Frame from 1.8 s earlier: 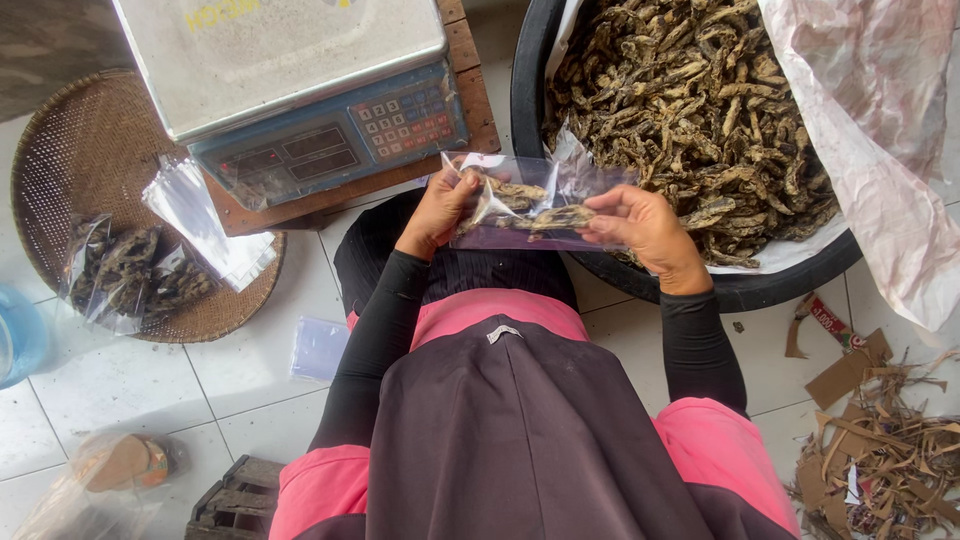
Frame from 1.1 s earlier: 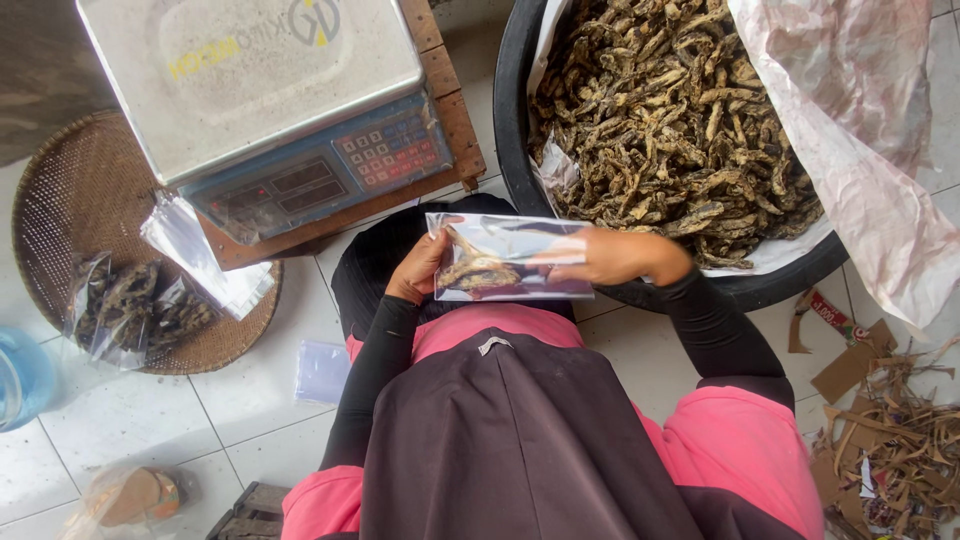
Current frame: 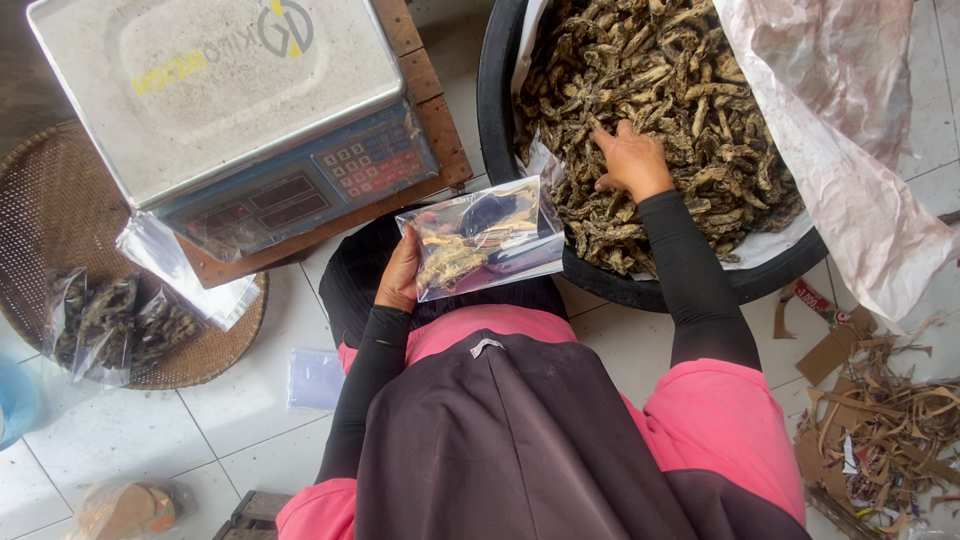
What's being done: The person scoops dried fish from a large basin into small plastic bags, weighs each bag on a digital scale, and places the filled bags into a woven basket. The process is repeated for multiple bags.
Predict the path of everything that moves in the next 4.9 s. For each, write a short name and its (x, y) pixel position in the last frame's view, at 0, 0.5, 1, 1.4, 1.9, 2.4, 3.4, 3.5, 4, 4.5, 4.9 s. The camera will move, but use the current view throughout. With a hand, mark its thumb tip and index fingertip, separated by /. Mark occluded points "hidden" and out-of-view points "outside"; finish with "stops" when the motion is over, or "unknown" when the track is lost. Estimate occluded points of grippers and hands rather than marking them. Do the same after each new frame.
clear plastic bag of dried fish: (482, 239) (493, 225) (528, 201) (529, 221) (530, 214) (526, 200) (540, 228) (543, 228) (526, 224) (512, 237) (503, 246)
small bunch of dried fish: hidden (653, 127) (663, 168) (626, 217) (624, 213) (607, 216) (565, 256) (561, 247) (544, 248) (517, 264) hidden
left hand: (406, 224)/(434, 215) (414, 217)/(444, 208) (447, 194)/(478, 187) (442, 198)/(473, 187) (456, 191)/(482, 183) (432, 192)/(465, 169) (451, 189)/(487, 177) (452, 192)/(491, 175) (460, 209)/(486, 202) (424, 206)/(462, 207) (433, 215)/(469, 223)
right hand: (599, 190)/(601, 138) (637, 139)/(648, 117) (660, 184)/(692, 169) (633, 228)/(649, 201) (606, 225)/(629, 195) (637, 215)/(634, 191) (617, 240)/(617, 218) (592, 244)/(586, 219) (597, 234)/(588, 212) (562, 244)/(561, 237) (542, 268)/(541, 249)

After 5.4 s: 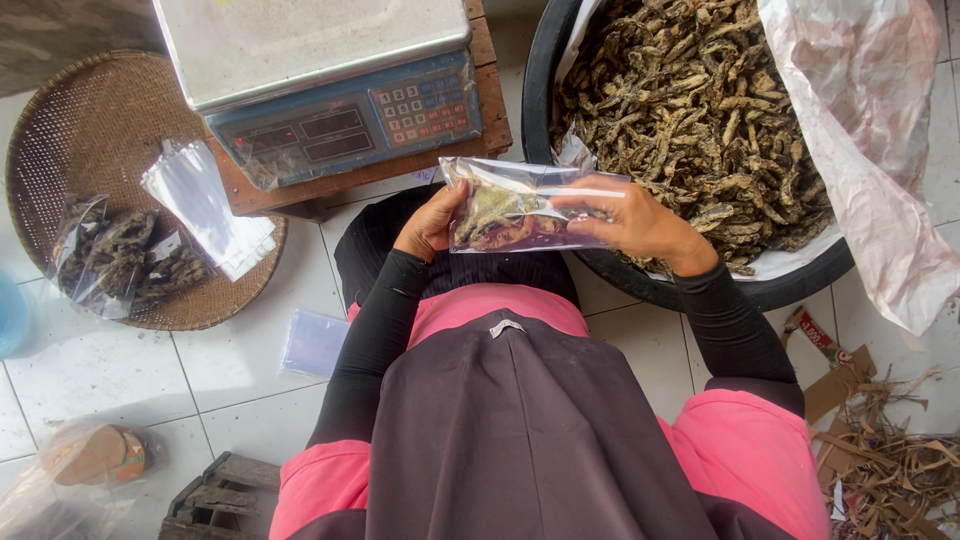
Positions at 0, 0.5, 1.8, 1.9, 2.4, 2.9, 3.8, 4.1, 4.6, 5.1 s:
clear plastic bag of dried fish: (533, 206) (535, 227) (494, 192) (494, 192) (501, 195) (495, 200) (498, 199) (487, 189) (481, 202) (485, 243)
small bunch of curled dried fish: hidden hidden hidden (689, 80) (642, 131) (627, 178) (509, 211) (497, 195) (476, 214) hidden
left hand: (462, 178)/(490, 182) (479, 213)/(506, 204) (428, 191)/(461, 184) (428, 192)/(459, 185) (429, 194)/(459, 185) (425, 199)/(454, 187) (428, 178)/(458, 180) (421, 180)/(457, 179) (426, 194)/(449, 188) (438, 223)/(472, 214)
right hand: (576, 233)/(557, 205) (576, 233)/(541, 218) (664, 90)/(668, 83) (687, 78)/(691, 75) (680, 141)/(683, 127) (667, 182)/(672, 170) (569, 212)/(552, 198) (548, 166)/(536, 154) (515, 205)/(498, 191) (501, 252)/(473, 220)

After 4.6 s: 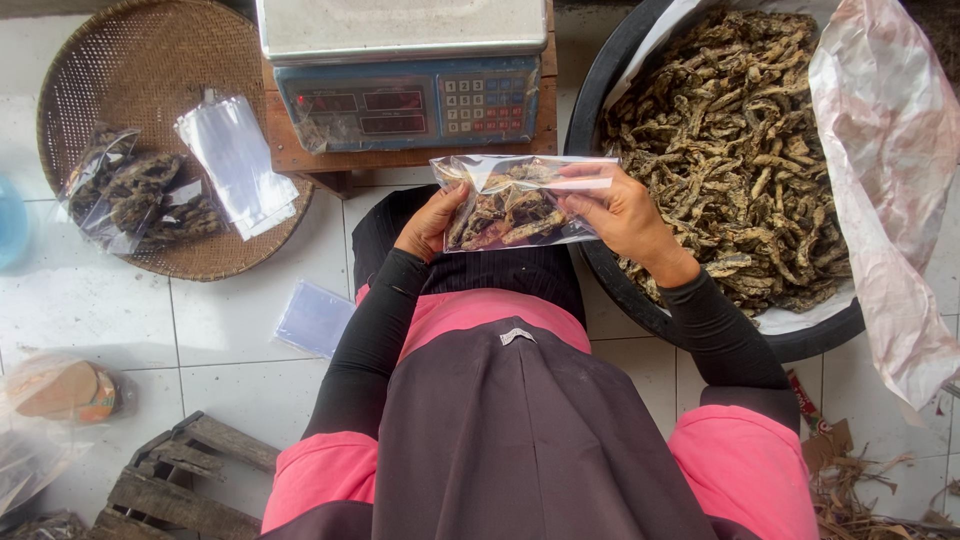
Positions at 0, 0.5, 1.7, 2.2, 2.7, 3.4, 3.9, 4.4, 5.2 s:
clear plastic bag of dried fish: (523, 199) (520, 239) (541, 217) (529, 222) (518, 212) (543, 206) (541, 205) (531, 210) (506, 195)
thin dried fish piece: hidden hidden hidden hidden hidden (643, 171) (546, 173) (517, 189) hidden
left hand: (465, 183)/(486, 181) (471, 212)/(503, 211) (484, 191)/(504, 189) (465, 190)/(488, 193) (450, 183)/(484, 186) (477, 184)/(501, 186) (483, 193)/(497, 200) (483, 194)/(500, 200) (452, 200)/(472, 190)
right hand: (565, 206)/(552, 189) (545, 248)/(524, 212) (580, 243)/(573, 221) (693, 169)/(673, 159) (691, 76)/(691, 65) (670, 189)/(676, 179) (599, 182)/(610, 176) (558, 198)/(563, 183) (768, 86)/(758, 70)

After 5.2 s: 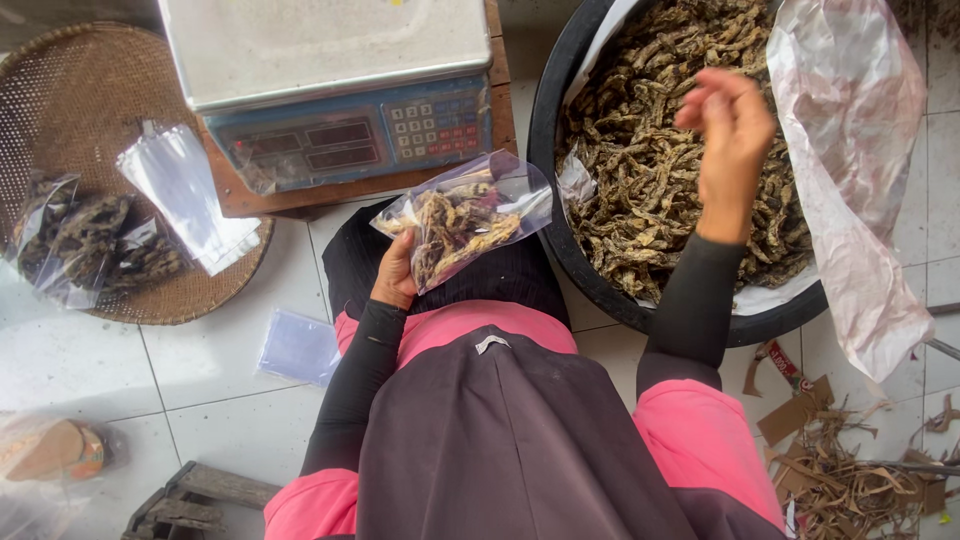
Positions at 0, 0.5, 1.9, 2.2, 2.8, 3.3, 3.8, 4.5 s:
clear plastic bag of dried fish: (466, 218) (470, 224) (480, 220) (480, 218) (481, 213) (496, 219) (495, 243) (493, 252)
long dried fish piece: hidden hidden hidden hidden (656, 121) (595, 192) (509, 267) (488, 276)
left hand: (410, 231)/(431, 215) (401, 231)/(431, 211) (413, 229)/(438, 214) (411, 226)/(437, 207) (412, 223)/(439, 205) (429, 223)/(452, 204) (439, 239)/(458, 219) (436, 240)/(455, 225)
right hand: (713, 97)/(701, 81) (664, 93)/(661, 82) (631, 256)/(634, 254) (629, 209)/(630, 208) (640, 120)/(646, 119) (606, 189)/(610, 180) (541, 260)/(529, 251) (525, 259)/(521, 260)

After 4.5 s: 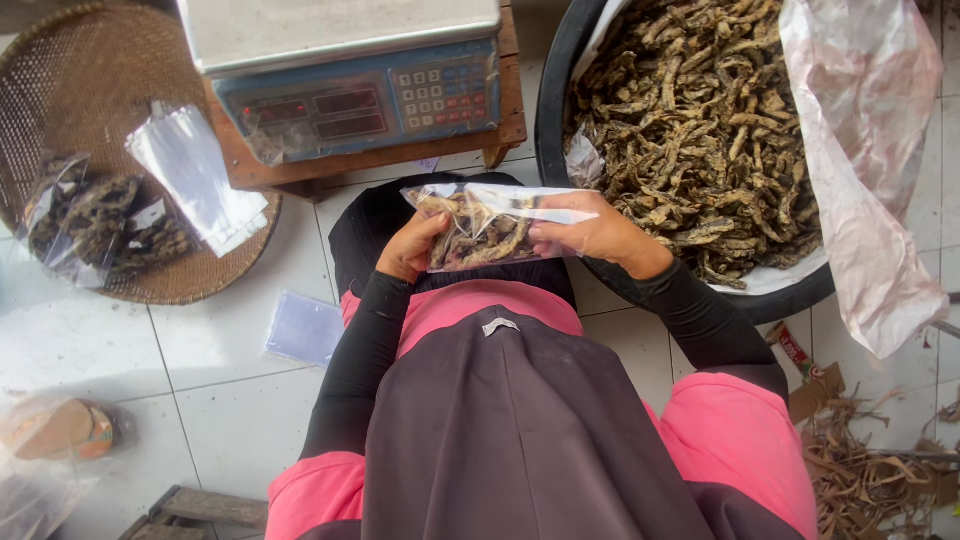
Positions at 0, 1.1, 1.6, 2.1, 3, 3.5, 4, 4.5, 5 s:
clear plastic bag of dried fish: (501, 226) (489, 198) (510, 204) (493, 206) (480, 222) (481, 228) (468, 214) (464, 206) (467, 204)
curved dried fish piece: hidden (664, 85) (553, 183) (508, 202) hidden hidden hidden hidden hidden
left hand: (444, 216)/(463, 203) (419, 198)/(442, 189) (447, 195)/(470, 187) (439, 197)/(442, 196) (435, 208)/(445, 197) (431, 213)/(448, 198) (402, 209)/(435, 199) (400, 203)/(433, 193) (401, 202)/(432, 191)
right hand: (533, 230)/(529, 232) (672, 103)/(667, 103) (583, 188)/(566, 175) (554, 186)/(553, 174) (519, 225)/(507, 194) (517, 239)/(484, 210) (695, 65)/(686, 57) (621, 95)/(653, 66) (660, 97)/(660, 95)

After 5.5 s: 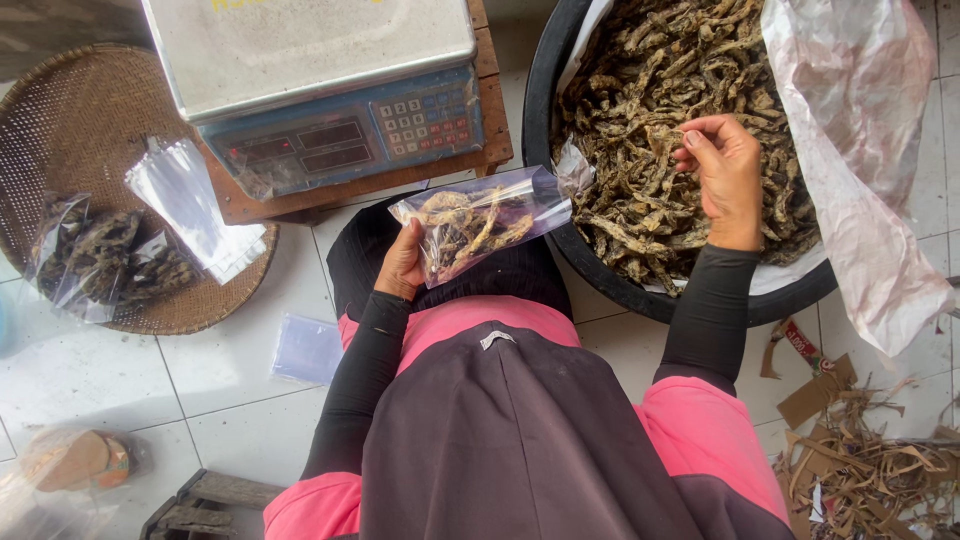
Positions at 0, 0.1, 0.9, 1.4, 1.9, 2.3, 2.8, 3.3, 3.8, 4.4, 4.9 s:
clear plastic bag of dried fish: (483, 222) (482, 220) (490, 222) (494, 216) (483, 225) (470, 226) (454, 221) (454, 219) (460, 214) (484, 219) (481, 238)
slender dried fish piece: (669, 137) (666, 138) (641, 154) (530, 179) (487, 205) (473, 203) hidden hidden hidden hidden hidden
pale dried fish piece: hidden hidden hidden hidden hidden hidden hidden (625, 164) (636, 141) (546, 214) (497, 238)
left hand: (413, 217)/(437, 205) (413, 219)/(435, 205) (418, 222)/(442, 202) (435, 216)/(455, 193) (426, 226)/(447, 202) (426, 229)/(445, 206) (402, 236)/(421, 221) (400, 232)/(419, 218) (405, 228)/(424, 214) (426, 225)/(444, 208) (417, 218)/(448, 212)
right hand: (690, 132)/(688, 127) (691, 136)/(688, 133) (643, 157)/(645, 151) (564, 193)/(557, 178) (530, 207)/(524, 194) (506, 200)/(505, 194) (664, 113)/(657, 99) (617, 180)/(636, 167) (648, 150)/(644, 123) (579, 219)/(567, 203) (531, 244)/(511, 230)

